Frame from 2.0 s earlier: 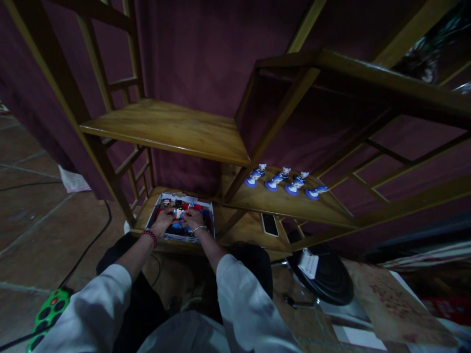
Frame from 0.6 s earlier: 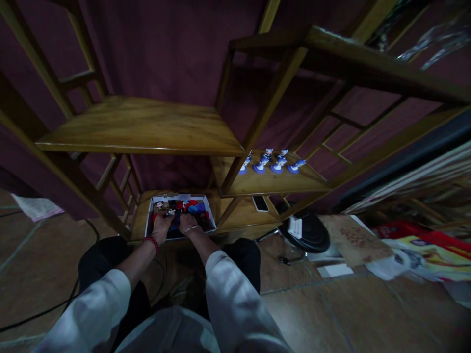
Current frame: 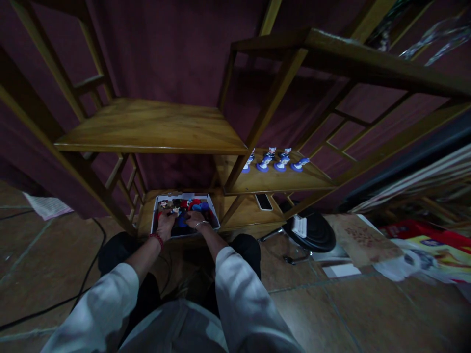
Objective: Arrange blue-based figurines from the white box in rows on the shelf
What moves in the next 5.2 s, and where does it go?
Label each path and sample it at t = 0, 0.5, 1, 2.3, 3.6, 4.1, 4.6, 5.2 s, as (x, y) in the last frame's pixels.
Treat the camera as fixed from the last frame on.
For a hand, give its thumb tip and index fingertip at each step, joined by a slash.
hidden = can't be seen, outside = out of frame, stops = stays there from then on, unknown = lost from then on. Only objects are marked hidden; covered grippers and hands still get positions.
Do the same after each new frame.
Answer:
left hand: (178, 213)/(176, 210) (181, 211)/(178, 211) (183, 214)/(181, 213) (186, 214)/(185, 214) stops
right hand: (185, 223)/(183, 220) (188, 216)/(187, 212) (188, 215)/(185, 213) (186, 216)/(187, 215) (190, 212)/(190, 212) (192, 211)/(191, 206) stops

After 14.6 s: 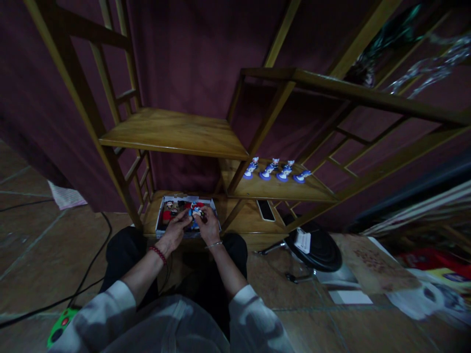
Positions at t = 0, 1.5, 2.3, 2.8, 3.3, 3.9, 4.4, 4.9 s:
left hand: (193, 218)/(191, 209) (192, 210)/(192, 200) (191, 211)/(190, 199) (189, 212)/(189, 202) (189, 213)/(188, 203) (189, 212)/(188, 203) (191, 212)/(191, 206) (190, 213)/(192, 209)
right hand: (197, 215)/(199, 211) (201, 205)/(203, 198) (199, 207)/(200, 198) (195, 207)/(196, 199) (193, 206)/(197, 201) (194, 207)/(198, 201) (195, 208)/(197, 202) (196, 210)/(196, 204)

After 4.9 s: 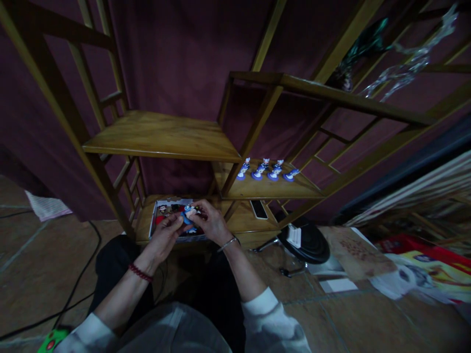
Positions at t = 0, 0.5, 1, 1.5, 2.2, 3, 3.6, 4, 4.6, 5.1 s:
small white figurine with light blue round base: (189, 214) (189, 215) (188, 216) (190, 216) (190, 215) (194, 209) (198, 214) (218, 223) (245, 229) (275, 224)
left hand: (185, 218)/(187, 214) (183, 220)/(183, 219) (183, 220)/(185, 217) (185, 221)/(185, 218) (187, 222)/(188, 213) (188, 216)/(187, 204) (194, 222)/(191, 211) (217, 230)/(212, 216) (244, 236)/(235, 222) (276, 231)/(268, 219)
right hand: (191, 215)/(190, 208) (191, 217)/(189, 209) (192, 218)/(188, 210) (193, 218)/(190, 210) (193, 217)/(191, 211) (197, 217)/(202, 193) (199, 225)/(201, 207) (218, 234)/(220, 216) (246, 241)/(245, 225) (275, 235)/(272, 222)

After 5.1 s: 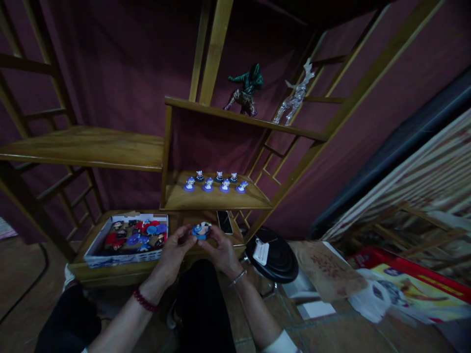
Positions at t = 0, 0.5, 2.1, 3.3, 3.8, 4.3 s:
small white figurine with light blue round base: (201, 230) (230, 218) (252, 179) (244, 179) stops
left hand: (197, 236)/(195, 225) (226, 223)/(226, 214) (245, 201)/(249, 201) stops
right hand: (198, 242)/(200, 229) (228, 226)/(228, 217) (249, 181)/(251, 178) (244, 183)/(245, 179) (244, 181)/(247, 174) (251, 176)/(249, 172)

